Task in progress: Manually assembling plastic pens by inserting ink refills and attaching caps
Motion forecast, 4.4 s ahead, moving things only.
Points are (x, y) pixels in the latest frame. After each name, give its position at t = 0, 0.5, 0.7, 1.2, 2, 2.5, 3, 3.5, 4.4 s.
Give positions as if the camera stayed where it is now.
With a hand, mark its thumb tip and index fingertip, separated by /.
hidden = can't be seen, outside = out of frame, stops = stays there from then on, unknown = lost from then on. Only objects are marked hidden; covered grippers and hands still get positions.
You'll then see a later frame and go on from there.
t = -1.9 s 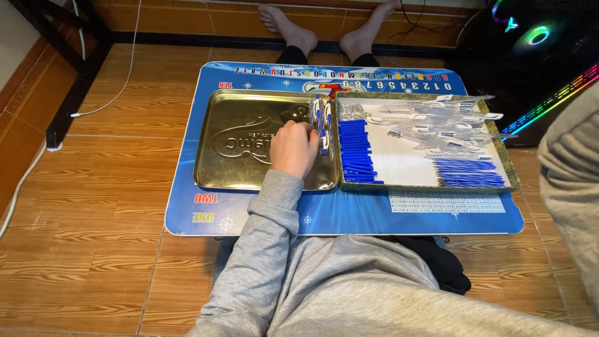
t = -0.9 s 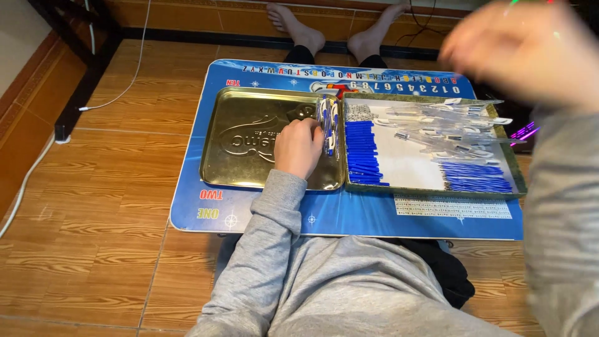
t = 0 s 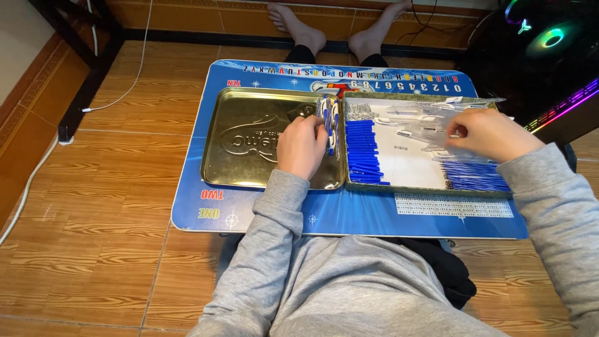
clear pen barrel with white clip: (453, 142) (366, 105) (326, 98) (308, 78) (292, 96) (303, 94) (318, 102) (326, 107) (326, 108)
left hand: (321, 129)/(319, 124) (380, 123)/(383, 114) (339, 101)/(349, 99) (312, 96)/(312, 77) (308, 84)/(310, 75) (313, 87)/(318, 80) (335, 98)/(322, 91) (342, 106)/(332, 99) (336, 106)/(333, 101)
right hand: (451, 142)/(454, 133) (383, 130)/(380, 121) (363, 122)/(359, 111) (353, 127)/(350, 117) (355, 122)/(355, 117) (355, 115)/(357, 113) (362, 115)/(360, 114) (371, 105)/(365, 103) (374, 99)/(365, 93)

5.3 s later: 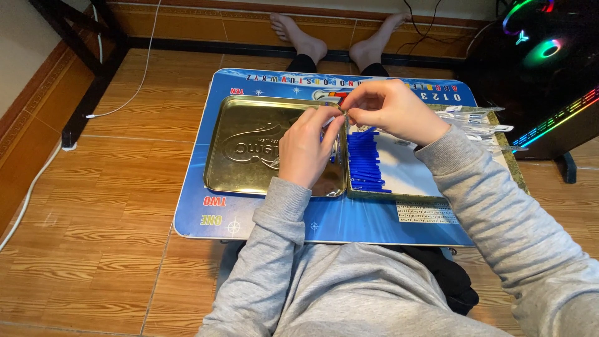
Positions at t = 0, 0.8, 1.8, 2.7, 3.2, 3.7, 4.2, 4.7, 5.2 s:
clear pen barrel with white clip: (331, 122) (328, 119) (329, 121) (329, 123) (328, 123) (330, 125) (329, 127) (341, 151) (345, 153)
thin blue ink refill: hidden hidden hidden hidden hidden hidden (478, 185) (394, 141) (388, 144)
left hand: (342, 120)/(339, 117) (341, 119)/(336, 114) (343, 122)/(336, 117) (342, 125)/(335, 121) (342, 124)/(335, 119) (344, 125)/(337, 121) (345, 126)/(339, 123) (381, 146)/(378, 143) (378, 150)/(375, 142)
right hand: (354, 113)/(345, 106) (411, 115)/(411, 114) (415, 158)/(412, 153) (444, 197)/(448, 194) (460, 177)/(467, 180) (470, 199)/(475, 199) (472, 195)/(473, 195) (408, 147)/(405, 145) (396, 116)/(383, 117)

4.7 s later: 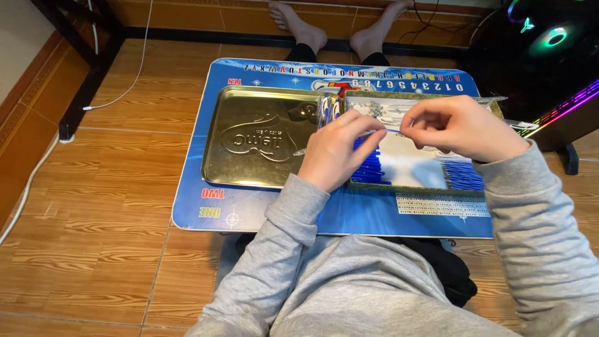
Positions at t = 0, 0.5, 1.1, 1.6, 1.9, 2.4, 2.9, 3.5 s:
clear pen barrel with white clip: (339, 141) (344, 143) (336, 118) (333, 120) (333, 123) (339, 124) stops
blue plastic pen plunger: hidden hidden hidden (358, 120) (365, 118) (371, 111) (375, 109) (368, 110)
left hand: (380, 136)/(377, 132) (377, 141)/(374, 132) (353, 119)/(349, 110) (350, 121)/(347, 112) (349, 121)/(347, 116) (357, 121)/(355, 112) stops
right hand: (408, 137)/(404, 135) (395, 105)/(382, 106) (355, 133)/(356, 123) (362, 115)/(357, 111) (368, 117)/(361, 103) (369, 109)/(362, 106) (369, 108)/(366, 104) (377, 108)/(374, 100)

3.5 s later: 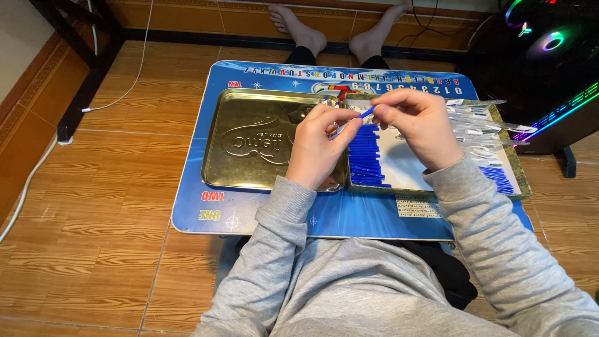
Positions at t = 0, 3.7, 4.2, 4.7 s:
clear pen barrel with white clip: (337, 128) (301, 114) (306, 110) (309, 114)
left hand: (359, 124)/(359, 115) (308, 119)/(302, 114) (315, 123)/(307, 119) (320, 121)/(310, 116)

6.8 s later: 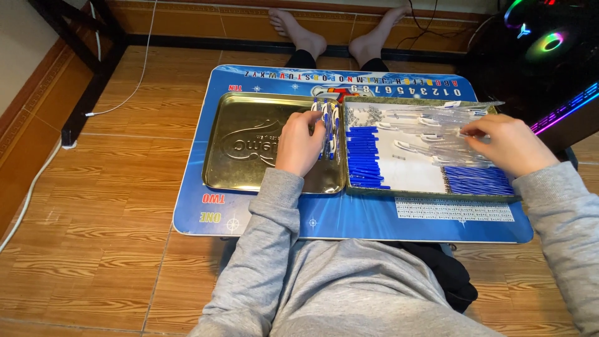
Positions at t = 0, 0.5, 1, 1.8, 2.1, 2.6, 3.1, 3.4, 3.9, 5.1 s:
clear pen barrel with white clip: (468, 135) (365, 104) (343, 103) (344, 104) (344, 106) (343, 104) (343, 103) (343, 103) (347, 106) (347, 108)
left hand: (320, 125)/(319, 117) (357, 113)/(362, 101) (341, 111)/(343, 102) (341, 114)/(344, 105) (341, 113)/(344, 105) (339, 112)/(344, 106) (339, 112)/(344, 105) (338, 113)/(344, 105) (342, 115)/(348, 109) (341, 118)/(346, 104)
right hand: (470, 139)/(466, 128) (382, 112)/(378, 95) (363, 116)/(362, 107) (364, 116)/(363, 117) (365, 117)/(364, 118) (373, 121)/(368, 120) (379, 121)/(371, 119) (384, 119)/(374, 118) (367, 116)/(367, 114) (369, 98)/(367, 94)

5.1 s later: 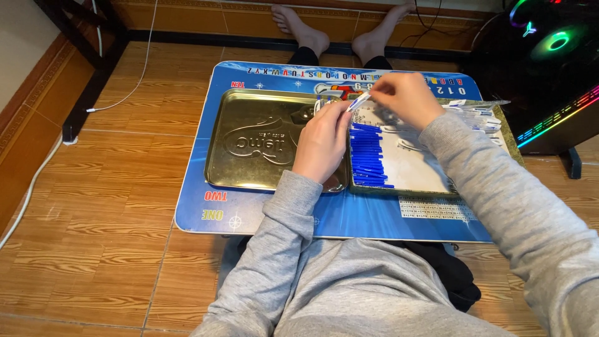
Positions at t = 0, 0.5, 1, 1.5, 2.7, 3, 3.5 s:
clear pen barrel with white clip: (354, 105) (350, 117) (349, 121) (347, 121) (348, 123) (348, 124) (359, 135)
small metal spring: (371, 92) (366, 101) (365, 111) hidden hidden hidden hidden
thin blue ink refill: hidden hidden hidden hidden hidden (459, 164) (422, 137)
left hand: (347, 115)/(353, 101) (361, 116)/(364, 104) (365, 119)/(363, 112) (360, 119)/(360, 115) (362, 124)/(359, 119) (363, 125)/(359, 120) (377, 136)/(376, 131)
right hand: (374, 95)/(373, 91) (375, 99)/(369, 96) (372, 108)/(370, 114) (378, 167)/(381, 168) (456, 177)/(453, 177) (463, 172)/(464, 172) (438, 148)/(436, 141)

